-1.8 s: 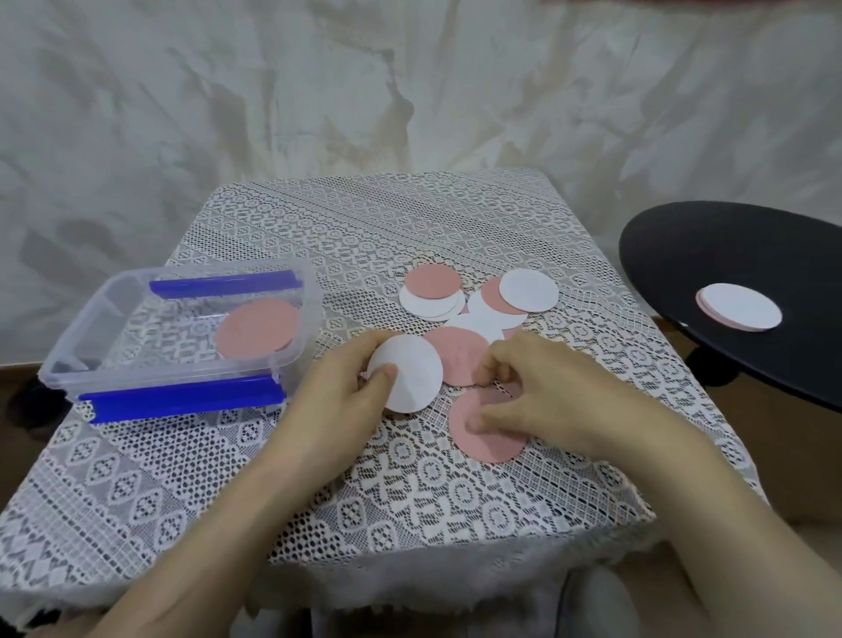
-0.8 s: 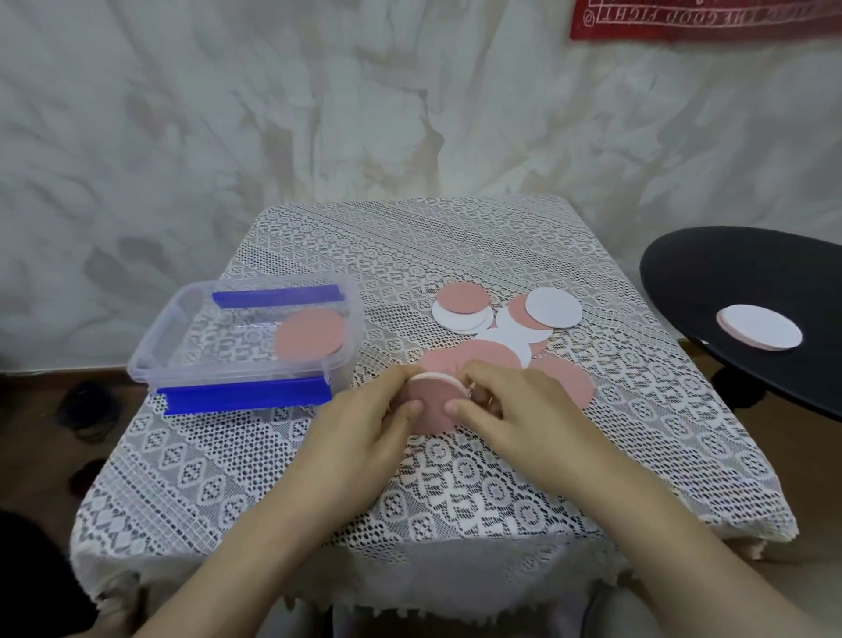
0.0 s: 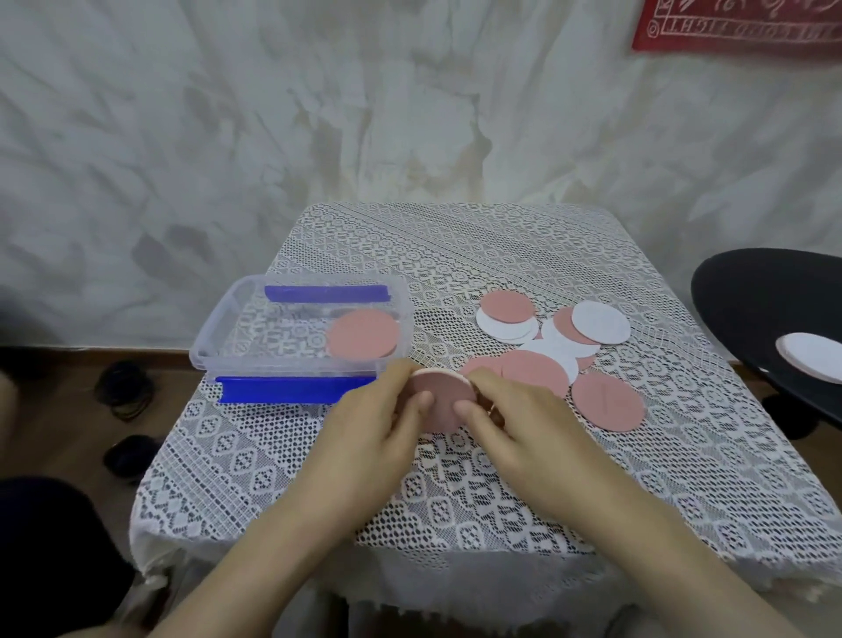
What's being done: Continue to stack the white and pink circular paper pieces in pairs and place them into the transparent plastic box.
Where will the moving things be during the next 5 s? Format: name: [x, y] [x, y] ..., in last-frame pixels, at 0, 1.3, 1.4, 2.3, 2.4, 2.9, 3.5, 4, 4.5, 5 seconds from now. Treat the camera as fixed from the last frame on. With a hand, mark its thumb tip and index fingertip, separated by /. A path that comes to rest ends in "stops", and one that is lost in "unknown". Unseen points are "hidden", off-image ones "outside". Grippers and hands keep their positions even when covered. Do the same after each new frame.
pink paper circle: [438, 401] [289, 348] [288, 348] [281, 339] stops
pink paper circle: [608, 401] [608, 401] [608, 401] [608, 401] [608, 401] hidden hidden [597, 409] [550, 403] [467, 391]
left hand: [433, 392]/[433, 397] [207, 313]/[217, 288] [207, 311]/[217, 288] [220, 315]/[225, 283] [234, 306]/[232, 273] [408, 296]/[387, 275] [541, 373]/[529, 343] [525, 385]/[508, 352] [542, 403]/[529, 375] [466, 373]/[471, 368]
right hand: [454, 405]/[475, 425] [287, 315]/[299, 307] [286, 323]/[290, 312] [264, 324]/[287, 316] [271, 307]/[290, 300] [424, 298]/[437, 267] [564, 368]/[562, 356] [583, 398]/[585, 367] [573, 388]/[570, 393] [517, 391]/[521, 356]

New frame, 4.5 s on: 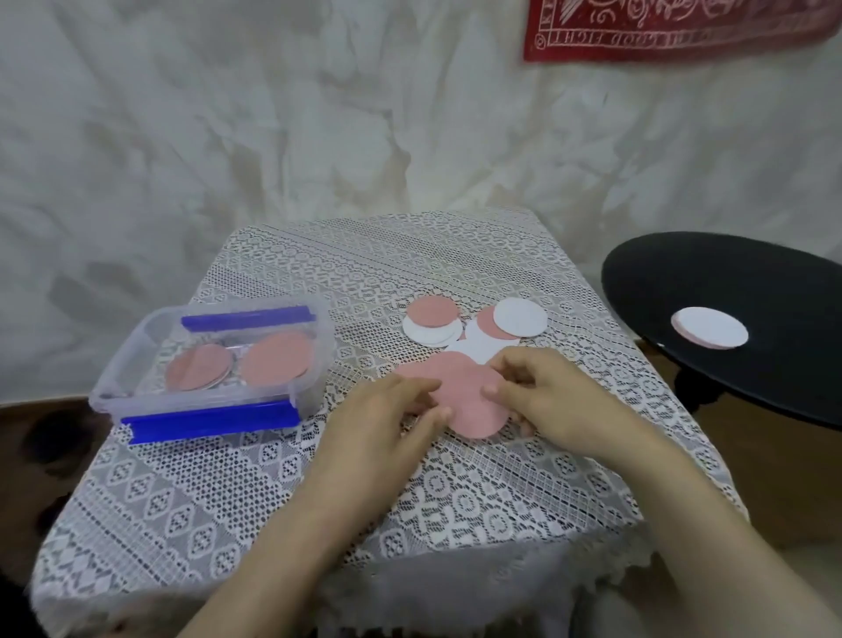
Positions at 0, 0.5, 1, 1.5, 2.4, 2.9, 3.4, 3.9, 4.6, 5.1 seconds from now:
pink paper circle: [474, 401] [396, 403] [401, 401] [406, 396] hidden hidden hidden hidden hidden hidden
pink paper circle: [449, 367] [451, 381] [454, 377] [479, 359] [395, 389] [398, 398] hidden hidden hidden hidden
pink paper circle: hidden hidden hidden hidden [452, 372] [464, 355] [408, 405] [403, 422] [369, 411] [227, 364]
left hand: [452, 404]/[444, 377] [384, 383]/[389, 377] [384, 377]/[394, 366] [391, 382]/[405, 366] [385, 376]/[396, 366] [387, 383]/[401, 370] [405, 397]/[412, 375] [397, 421]/[406, 406] [364, 410]/[365, 405] [221, 361]/[222, 350]
right hand: [486, 384]/[483, 390] [438, 394]/[443, 359] [438, 393]/[454, 354] [484, 351]/[493, 367] [442, 380]/[455, 344] [477, 342]/[478, 355] [423, 396]/[439, 408] [417, 419]/[424, 428] [389, 407]/[388, 412] [255, 354]/[247, 359]

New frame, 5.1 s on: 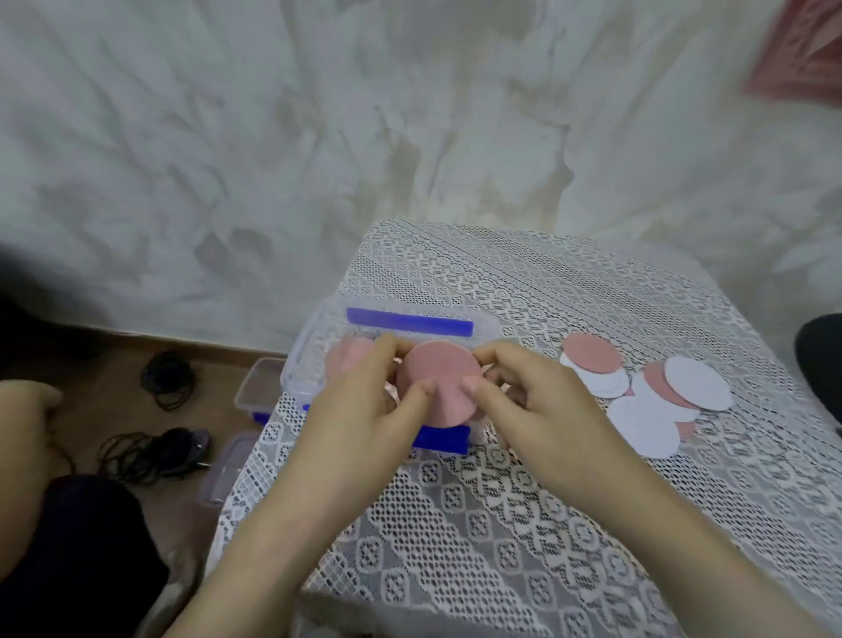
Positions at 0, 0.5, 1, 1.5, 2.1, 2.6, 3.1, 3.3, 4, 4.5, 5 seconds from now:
pink paper circle: [439, 384] [351, 349] [349, 363] [349, 358] [366, 358] stops
white paper circle: [643, 428] [643, 428] [643, 428] [643, 428] [643, 428] [643, 428] [643, 428] [643, 427] [639, 456] [568, 464] [568, 459]
left hand: [430, 378]/[433, 367] [311, 338]/[311, 304] [305, 346]/[309, 302] [303, 348]/[306, 304] [365, 323]/[351, 292] [563, 333]/[535, 292] [632, 430]/[613, 416] [619, 437]/[614, 413] [628, 467]/[619, 413] [567, 441]/[562, 448] [563, 434]/[566, 439]
right hand: [463, 379]/[456, 382] [363, 329]/[367, 336] [345, 372]/[369, 351] [353, 380]/[367, 352] [397, 313]/[410, 304] [599, 338]/[606, 311] [650, 433]/[647, 401] [643, 438]/[650, 391] [654, 432]/[655, 448] [611, 425]/[592, 410] [612, 418]/[631, 423]

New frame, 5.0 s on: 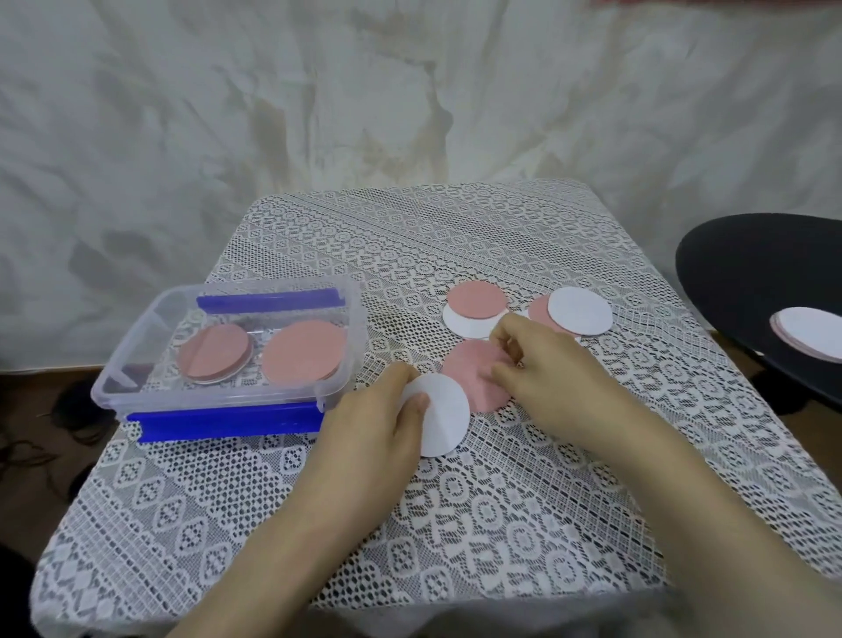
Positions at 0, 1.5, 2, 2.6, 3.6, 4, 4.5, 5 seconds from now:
pink paper circle: [478, 376] [454, 370] [448, 381] [437, 391] hidden hidden hidden hidden
pink paper circle: [478, 299] [474, 299] [483, 333] [488, 364] [482, 387] [474, 398] [476, 391] [434, 404]
left hand: [421, 389]/[427, 394] [438, 353]/[454, 337] [431, 368]/[450, 348] [424, 378]/[442, 356] [467, 384]/[485, 380] [472, 400]/[484, 376] [470, 393]/[468, 404] [433, 406]/[433, 407]
right hand: [482, 362]/[500, 364] [487, 318]/[487, 325] [501, 345]/[495, 352] [473, 378]/[499, 344] [508, 379]/[504, 396] [491, 398]/[499, 402] [489, 400]/[506, 413] [460, 403]/[468, 419]

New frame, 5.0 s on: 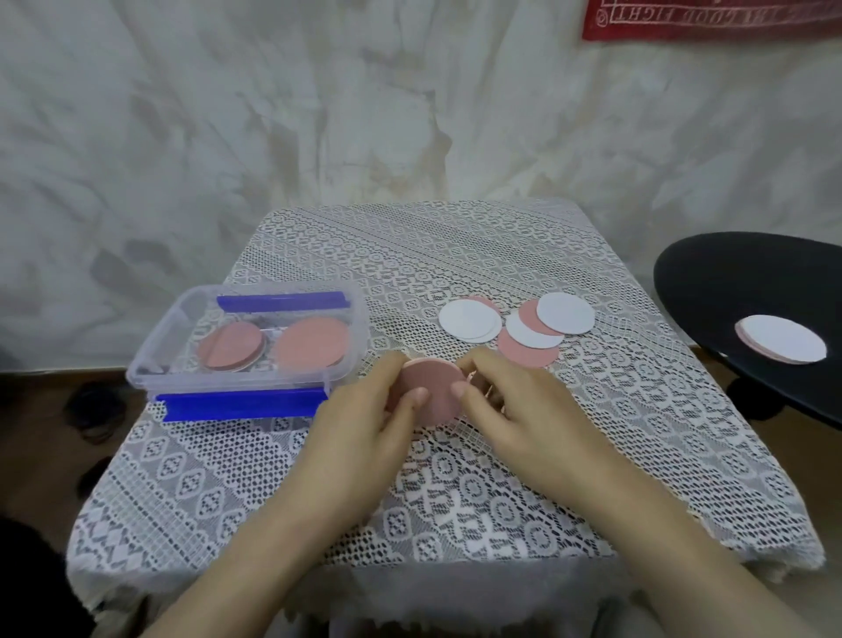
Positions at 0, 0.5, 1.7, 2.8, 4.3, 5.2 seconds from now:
pink paper circle: [429, 391] [309, 387] [232, 352] [222, 341] [229, 343] [229, 343]
white paper circle: [566, 313] [566, 313] [566, 313] [566, 313] [571, 303] [517, 335]
white paper circle: [525, 334] [525, 334] [525, 334] [525, 334] [523, 331] [511, 367]
pink paper circle: [526, 351] [526, 351] [526, 351] [526, 351] [524, 344] [504, 383]
small pile of white and pink paper circles: [470, 320] [470, 320] [470, 320] [470, 320] [479, 326] [457, 357]
left hand: [427, 389]/[427, 390] [309, 386]/[305, 374] [156, 333]/[152, 299] [157, 339]/[154, 307] [501, 337]/[489, 309] [459, 387]/[452, 355]
right hand: [451, 387]/[457, 401] [332, 379]/[334, 388] [239, 322]/[233, 317] [211, 347]/[227, 330] [535, 336]/[525, 310] [518, 356]/[502, 325]

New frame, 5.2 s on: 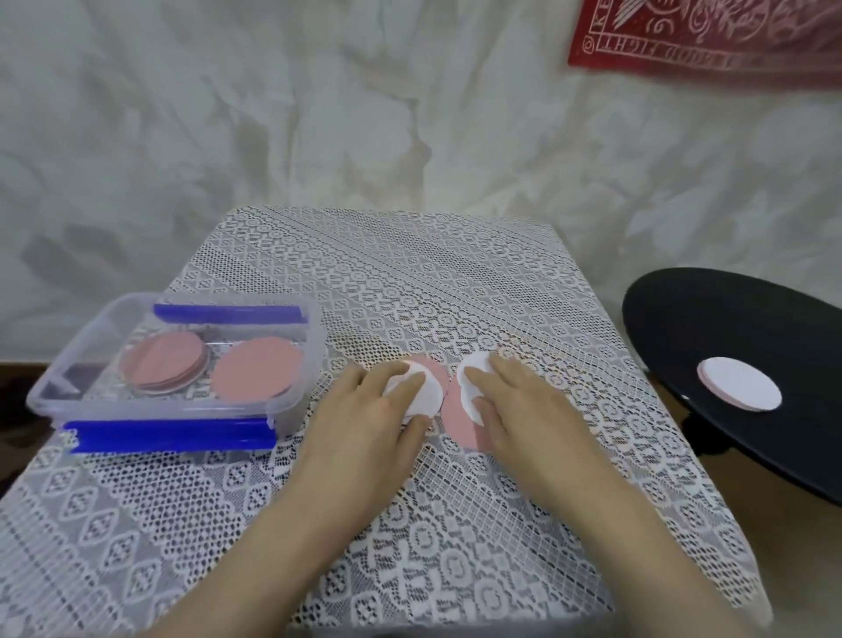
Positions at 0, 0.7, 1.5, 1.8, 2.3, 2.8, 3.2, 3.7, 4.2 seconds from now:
white paper circle: [474, 400] [467, 418] [411, 432] [402, 431] [410, 423] hidden hidden hidden hidden
white paper circle: hidden hidden hidden [484, 406] [483, 382] [413, 438] [397, 423] [395, 428] [398, 421]
pink paper circle: [463, 424] [470, 452] [470, 452] [470, 452] [470, 452] [468, 441] [466, 434] [469, 407] [390, 478]
small pile of white and pink paper circles: [417, 387] [397, 383] [401, 377] stops
left hand: [417, 421]/[412, 384] [443, 447]/[430, 400] [402, 411]/[402, 420] [389, 410]/[394, 417] [384, 399]/[398, 405] [403, 426]/[415, 414] [380, 411]/[396, 395] [372, 414]/[397, 397] [381, 444]/[396, 425]
right hand: [481, 391]/[467, 355] [460, 418]/[475, 372] [467, 406]/[452, 405] [476, 412]/[494, 373] [501, 366]/[495, 371] [426, 428]/[441, 425] [450, 438]/[467, 383] [476, 380]/[486, 386] [409, 447]/[415, 444]

